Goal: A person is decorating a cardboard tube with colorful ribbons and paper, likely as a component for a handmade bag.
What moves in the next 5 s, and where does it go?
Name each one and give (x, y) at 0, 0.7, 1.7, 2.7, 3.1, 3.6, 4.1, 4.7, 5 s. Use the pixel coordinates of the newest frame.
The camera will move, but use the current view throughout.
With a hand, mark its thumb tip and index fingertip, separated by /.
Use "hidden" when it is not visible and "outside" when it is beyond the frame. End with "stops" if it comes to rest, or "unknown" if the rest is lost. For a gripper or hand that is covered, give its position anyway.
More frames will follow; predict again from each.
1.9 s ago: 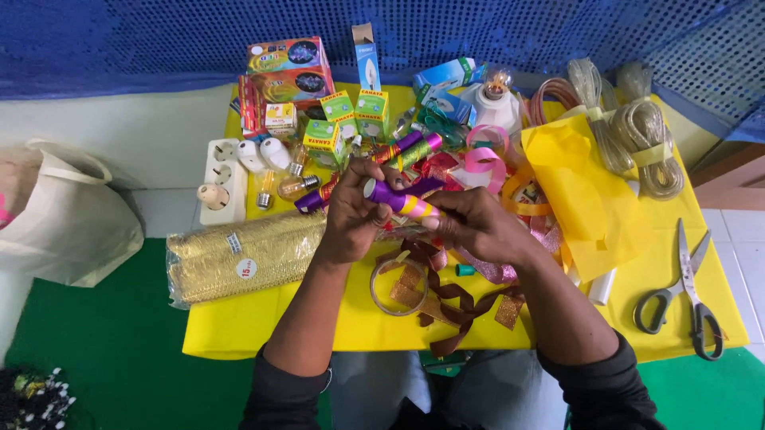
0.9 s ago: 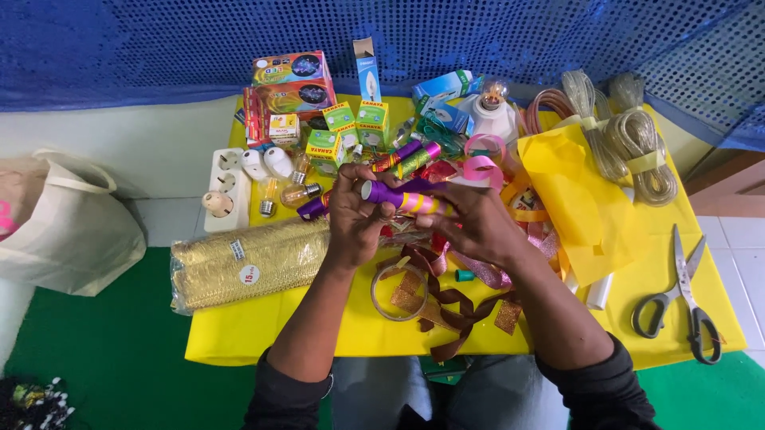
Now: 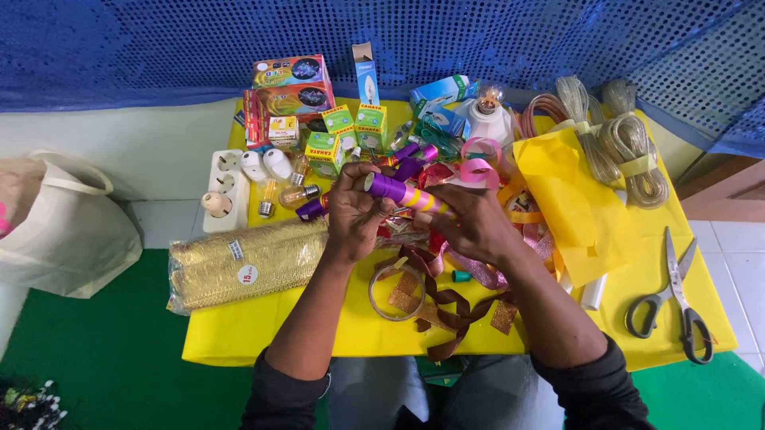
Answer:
pink tube with yellow spiral stripes: (424, 203) (423, 203) (439, 201) (442, 198) (374, 112) (344, 145) (331, 158) (326, 168) (332, 171)
purple satin ribbon: (388, 186) (381, 193) (372, 203) (379, 197) (381, 195) (406, 199) (410, 201) stops
left hand: (390, 198)/(374, 173) (394, 206)/(376, 183) (399, 206)/(401, 185) (388, 210)/(406, 187) (382, 184)/(390, 166) (392, 189)/(394, 168) (400, 204)/(394, 180) (409, 216)/(389, 185) (421, 220)/(400, 192)
right hand: (424, 216)/(420, 199) (429, 212)/(425, 199) (427, 211)/(432, 194) (423, 212)/(430, 195) (427, 196)/(442, 173) (407, 221)/(415, 189) (413, 217)/(419, 195) (422, 208)/(420, 190) (423, 206)/(414, 200)

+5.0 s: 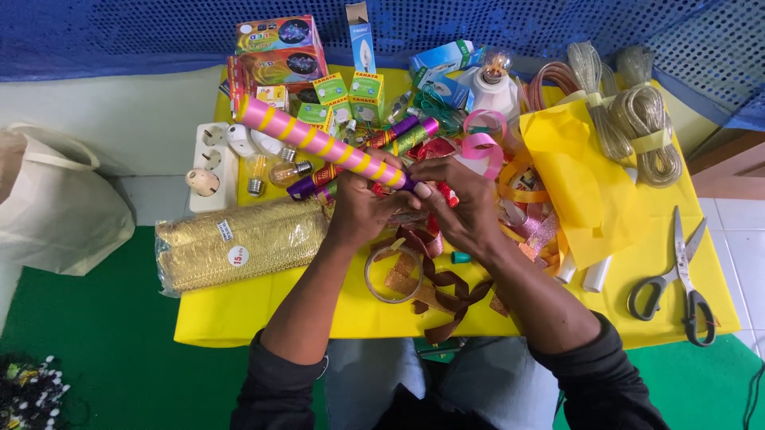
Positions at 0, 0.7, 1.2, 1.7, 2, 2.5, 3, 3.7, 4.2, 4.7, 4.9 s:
pink tube with yellow spiral stripes: (324, 146) (340, 141) (340, 135) (342, 146) (344, 145) (354, 122) (354, 114) (328, 111) (324, 101) (317, 96) (316, 93)
purple satin ribbon: (408, 184) (416, 181) (410, 179) (420, 193) (420, 195) (423, 198) (422, 187) (387, 170) stops
left hand: (419, 199)/(398, 168) (401, 175)/(406, 182) (397, 176)/(404, 181) (401, 181)/(410, 170) (398, 184)/(410, 171) (397, 184)/(401, 160) (414, 188)/(406, 145) (378, 165)/(373, 137) (381, 162)/(374, 134) (379, 163)/(368, 121) (379, 163)/(364, 116)
right hand: (423, 184)/(412, 178) (429, 174)/(424, 179) (425, 186)/(420, 195) (429, 177)/(427, 181) (422, 180)/(424, 184) (428, 181)/(424, 177) (436, 170)/(424, 170) (417, 189)/(412, 189) (395, 242)/(386, 233) (395, 245)/(385, 236) (396, 238)/(386, 236)

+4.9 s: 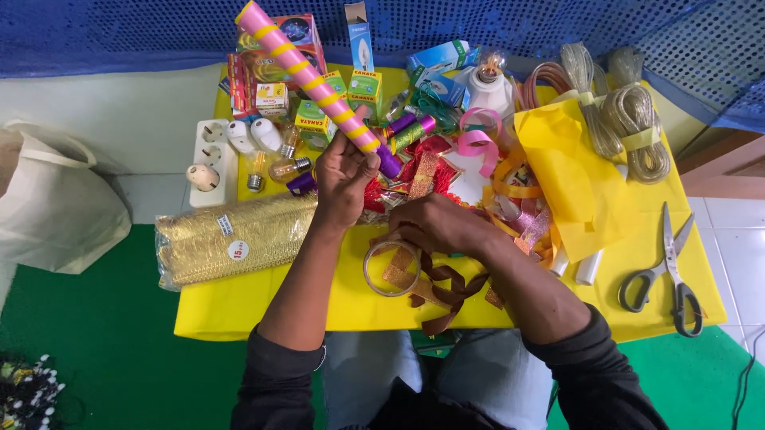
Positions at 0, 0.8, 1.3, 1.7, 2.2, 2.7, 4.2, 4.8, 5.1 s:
pink tube with yellow spiral stripes: (317, 88) (351, 105) (354, 108) (356, 109) (356, 108) (358, 108) (324, 117) (320, 123) (323, 132)
purple satin ribbon: (388, 162) (409, 183) (413, 186) (413, 187) (413, 188) (415, 189) (408, 174) stops
left hand: (378, 156)/(363, 112) (404, 180)/(393, 134) (408, 184)/(399, 139) (410, 183)/(400, 138) (410, 186)/(400, 139) (412, 189)/(403, 143) (398, 174)/(382, 138) (399, 173)/(384, 144) (400, 173)/(389, 143)
right hand: (394, 231)/(384, 229) (425, 171)/(422, 169) (420, 174)/(415, 171) (420, 175)/(417, 173) (419, 176)/(416, 177) (420, 174)/(416, 175) (411, 183)/(417, 163) (410, 184)/(407, 166) (410, 180)/(410, 161)

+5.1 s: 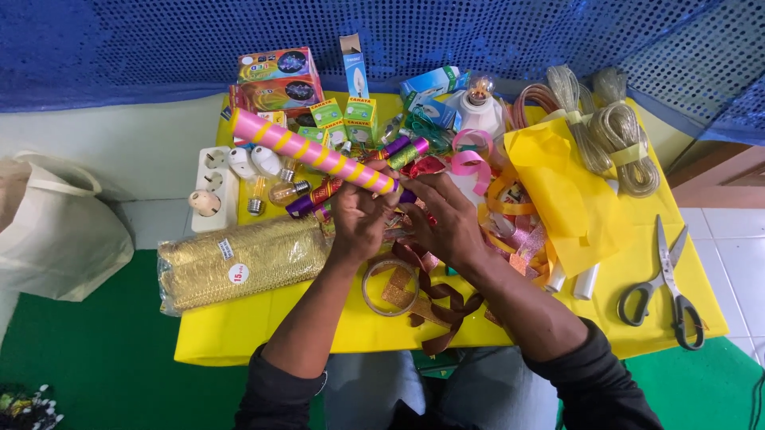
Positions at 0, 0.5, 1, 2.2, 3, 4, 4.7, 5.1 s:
pink tube with yellow spiral stripes: (320, 158) (326, 146) (321, 152) (347, 169) (342, 161) (315, 180) (359, 192) (364, 195)
purple satin ribbon: (405, 195) (406, 194) (397, 187) (416, 174) (413, 173) (372, 234) (371, 254) (368, 254)
left hand: (395, 195)/(384, 166) (392, 194)/(378, 149) (374, 181)/(365, 144) (372, 171)/(360, 144) (331, 160)/(324, 137) (275, 170)/(319, 165) (345, 181)/(371, 181) (346, 178)/(378, 179)
right hand: (405, 202)/(405, 183) (402, 203)/(405, 180) (398, 204)/(408, 175) (425, 180)/(426, 168) (420, 183)/(427, 161) (436, 179)/(429, 172) stops

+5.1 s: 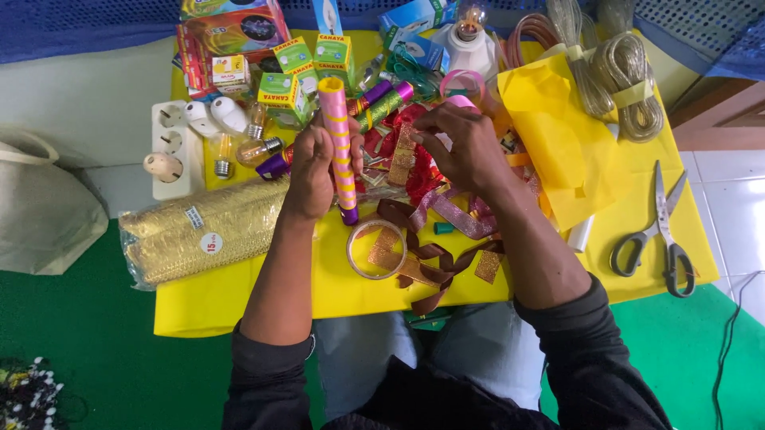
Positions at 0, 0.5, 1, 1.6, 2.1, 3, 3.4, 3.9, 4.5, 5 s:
pink tube with yellow spiral stripes: (341, 150) (317, 149) (321, 154) (333, 156) (334, 155) (307, 143) (285, 146) (294, 125) (334, 120) (337, 118)
purple satin ribbon: (349, 216) (341, 212) (339, 223) (342, 224) (340, 223) (338, 218) (357, 201) (368, 178) (405, 169) (402, 176)
left hand: (318, 131)/(356, 131) (288, 125)/(334, 134) (297, 125)/(330, 122) (326, 131)/(343, 127) (322, 130)/(351, 131) (288, 117)/(317, 111) (241, 122)/(266, 111) (295, 112)/(288, 98) (393, 152)/(353, 113) (392, 149)/(354, 111)
right hand: (421, 133)/(412, 126) (419, 134)/(412, 127) (402, 139)/(394, 127) (425, 215)/(420, 208) (417, 272)/(409, 252) (422, 235)/(423, 224) (378, 201)/(379, 185) (378, 178)/(370, 158) (409, 153)/(401, 144) (404, 160)/(397, 155)

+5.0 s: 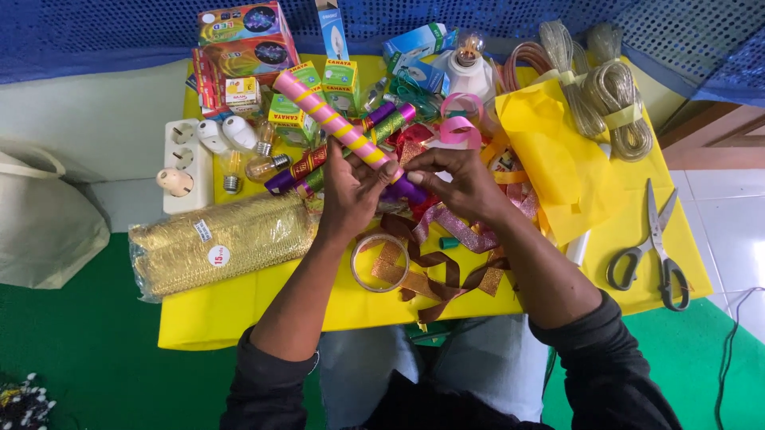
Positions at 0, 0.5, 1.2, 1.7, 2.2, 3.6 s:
pink tube with yellow spiral stripes: (348, 135) (366, 136) (355, 138) (337, 131) (330, 129) (321, 124)
purple satin ribbon: (409, 190) (409, 198) (407, 192) (402, 177) (398, 174) (396, 163)
left hand: (399, 165)/(363, 128) (408, 171)/(377, 135) (399, 175)/(367, 129) (393, 162)/(349, 120) (386, 156)/(336, 117) (375, 152)/(330, 114)
right hand: (411, 175)/(404, 170) (415, 171)/(416, 169) (416, 164)/(416, 164) (417, 168)/(412, 159) (400, 188)/(400, 156) (408, 179)/(407, 150)

